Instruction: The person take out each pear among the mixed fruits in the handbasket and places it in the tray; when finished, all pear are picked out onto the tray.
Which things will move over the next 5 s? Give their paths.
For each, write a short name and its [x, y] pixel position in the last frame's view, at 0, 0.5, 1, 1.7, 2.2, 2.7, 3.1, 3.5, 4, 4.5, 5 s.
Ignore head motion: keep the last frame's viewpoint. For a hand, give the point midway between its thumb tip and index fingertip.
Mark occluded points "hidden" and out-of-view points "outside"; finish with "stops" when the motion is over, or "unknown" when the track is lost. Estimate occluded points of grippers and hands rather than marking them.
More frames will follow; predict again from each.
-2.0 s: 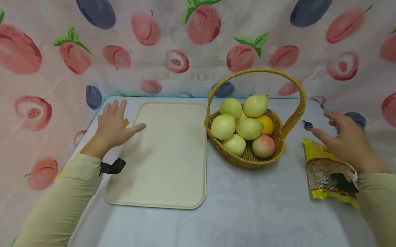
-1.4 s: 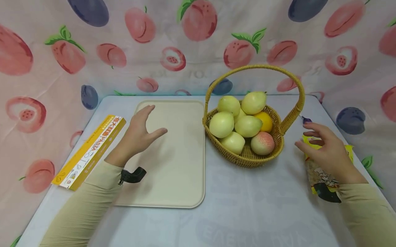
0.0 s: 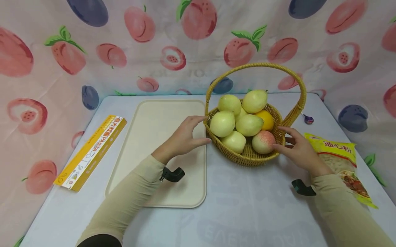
pale yellow-green pear: [222, 124] [222, 124] [222, 124] [227, 125] [227, 125] [226, 125] [222, 126] [216, 127] [212, 128] [205, 126] [187, 122]
left hand: [210, 128] [219, 129] [227, 127] [231, 123] [232, 122] [229, 122] [226, 123] [219, 124] [215, 126] [207, 125] [189, 121]

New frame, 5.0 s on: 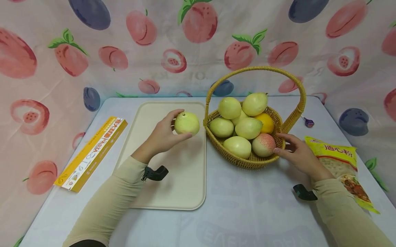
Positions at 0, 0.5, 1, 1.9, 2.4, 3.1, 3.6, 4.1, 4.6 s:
pale yellow-green pear: [187, 124] [170, 124] [163, 124] [146, 114] [144, 113] [142, 110] [143, 110] [143, 108] [143, 106]
left hand: [189, 123] [172, 122] [164, 121] [149, 112] [146, 110] [143, 106] [143, 105] [142, 104] [140, 103]

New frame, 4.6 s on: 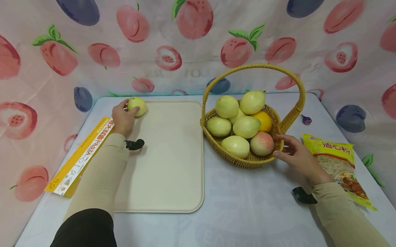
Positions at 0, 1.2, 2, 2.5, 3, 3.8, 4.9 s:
left hand: [134, 102] [135, 100] [192, 132] [218, 137] [234, 133] [251, 128] [254, 124]

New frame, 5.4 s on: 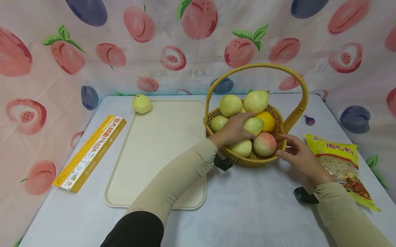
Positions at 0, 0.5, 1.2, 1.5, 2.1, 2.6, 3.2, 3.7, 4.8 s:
pale yellow-green pear: [251, 127] [253, 126] [246, 125] [244, 126] [229, 132] [213, 130] [194, 126] [183, 119] [175, 110]
left hand: [256, 125] [258, 123] [248, 122] [245, 124] [230, 130] [213, 128] [195, 125] [184, 118] [175, 107]

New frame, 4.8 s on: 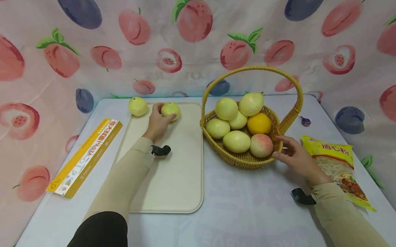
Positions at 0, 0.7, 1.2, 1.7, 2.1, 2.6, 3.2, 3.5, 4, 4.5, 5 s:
pale yellow-green pear: [171, 112] [173, 107] stops
left hand: [171, 109] [173, 104] [173, 102] [173, 101] [171, 101] [172, 105] [181, 118] [193, 126] [217, 132] [237, 131] [244, 131]

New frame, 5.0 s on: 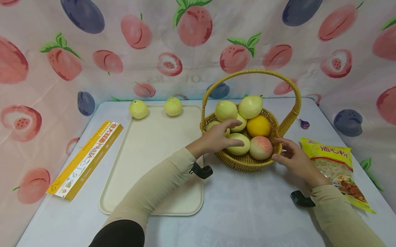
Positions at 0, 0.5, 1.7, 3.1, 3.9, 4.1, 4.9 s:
pale yellow-green pear: [237, 144] [237, 144] [239, 150] [240, 148] [231, 137] [226, 137] [216, 138]
left hand: [243, 133] [244, 136] [245, 145] [247, 147] [237, 134] [231, 133] [223, 136]

